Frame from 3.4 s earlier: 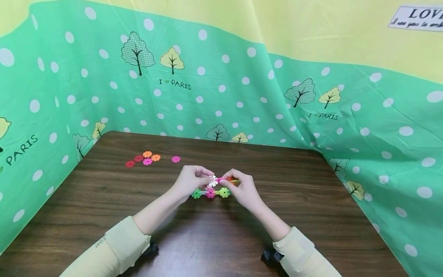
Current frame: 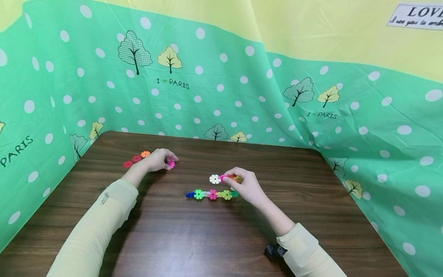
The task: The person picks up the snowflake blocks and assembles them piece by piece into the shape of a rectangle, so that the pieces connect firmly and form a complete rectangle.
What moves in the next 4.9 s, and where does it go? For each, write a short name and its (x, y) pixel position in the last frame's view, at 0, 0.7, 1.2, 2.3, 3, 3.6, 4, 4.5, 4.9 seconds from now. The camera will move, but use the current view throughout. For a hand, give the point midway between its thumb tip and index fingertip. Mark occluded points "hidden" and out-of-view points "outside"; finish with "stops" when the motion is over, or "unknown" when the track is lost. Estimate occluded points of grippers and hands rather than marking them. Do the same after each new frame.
pink snowflake block: (171, 164) (173, 163) (180, 163) (202, 176) (208, 176) stops
left hand: (180, 166) (181, 166) (188, 164) (207, 176) (214, 178) (216, 178) (217, 179) (215, 178) (212, 176)

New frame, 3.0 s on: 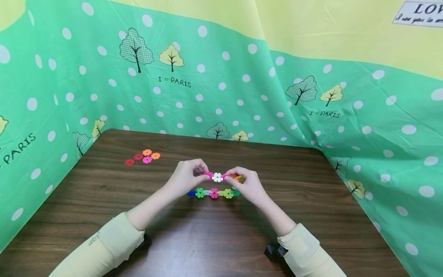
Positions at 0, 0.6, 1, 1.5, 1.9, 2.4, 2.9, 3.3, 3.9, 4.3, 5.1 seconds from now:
left hand: (215, 177) (217, 177) (218, 178) (217, 177) (214, 175) (191, 166) (163, 155) (149, 155) (137, 160) (138, 162) (144, 160)

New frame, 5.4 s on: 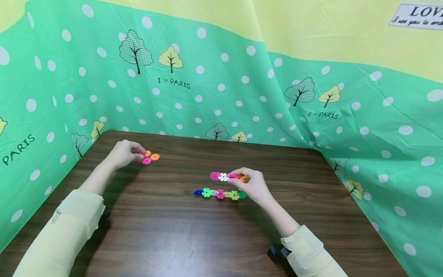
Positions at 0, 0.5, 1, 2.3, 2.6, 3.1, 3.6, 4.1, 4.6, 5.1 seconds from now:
red snowflake block: (141, 158) (155, 152) (171, 156) (203, 178) (202, 178) (205, 179) (203, 181) (205, 182) (208, 180) (205, 176)
left hand: (149, 156) (163, 151) (178, 153) (210, 174) (211, 175) (212, 175) (212, 176) (214, 177) (216, 175) (212, 173)
right hand: (235, 180) (235, 180) (235, 179) (233, 181) (232, 181) (232, 180) (225, 182) (224, 181) (225, 180) (227, 179)

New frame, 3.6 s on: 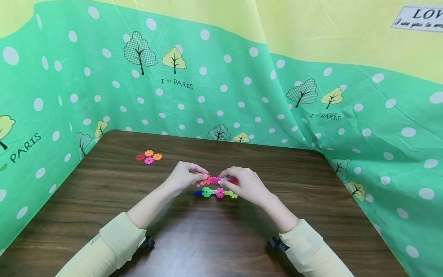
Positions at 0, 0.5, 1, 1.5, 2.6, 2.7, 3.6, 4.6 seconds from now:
white snowflake block: (222, 182) (223, 183) (226, 182) (226, 181) (225, 182) (225, 182) (228, 176) (228, 173)
red snowflake block: (206, 180) (208, 181) (210, 179) (208, 176) (211, 178) (211, 178) (214, 176) (213, 174)
left hand: (214, 176) (216, 177) (218, 175) (214, 173) (217, 174) (216, 174) (182, 157) (163, 157)

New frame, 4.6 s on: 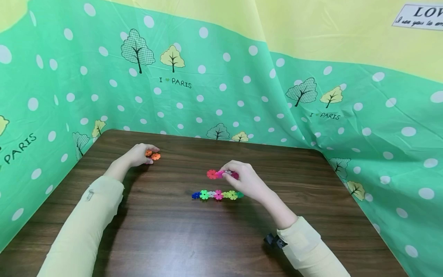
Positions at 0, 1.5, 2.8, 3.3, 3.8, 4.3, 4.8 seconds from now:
orange snowflake block: (156, 156) (164, 154) (192, 167) (200, 172) (204, 174) stops
left hand: (161, 156) (169, 153) (197, 166) (205, 171) (210, 174) (213, 175) (213, 176)
right hand: (228, 175) (228, 177) (226, 175) (221, 176) (220, 178) stops

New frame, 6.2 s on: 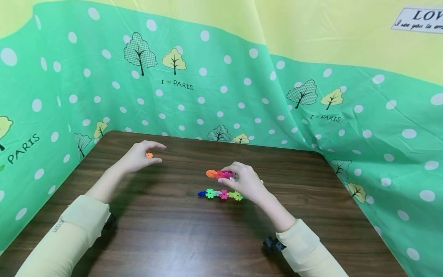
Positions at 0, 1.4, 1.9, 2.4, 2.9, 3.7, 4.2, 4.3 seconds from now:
multicolored snowflake block assembly: (232, 192) (233, 191) (233, 191) (233, 193) (228, 197) (223, 198) stops
red snowflake block: (219, 175) (220, 170) (223, 167) (227, 167) (226, 170) (224, 171) stops
orange snowflake block: (211, 174) (213, 169) (217, 165) (222, 163) (221, 164) (220, 165) stops
pink snowflake block: hidden (147, 164) (151, 160) (163, 156) (177, 159) (200, 167) (206, 166) (207, 166)
left hand: (169, 155) (154, 168) (160, 165) (172, 161) (188, 163) (206, 167) (212, 167) (213, 167)
right hand: (226, 178) (228, 173) (230, 169) (235, 168) (235, 167) (232, 168) stops

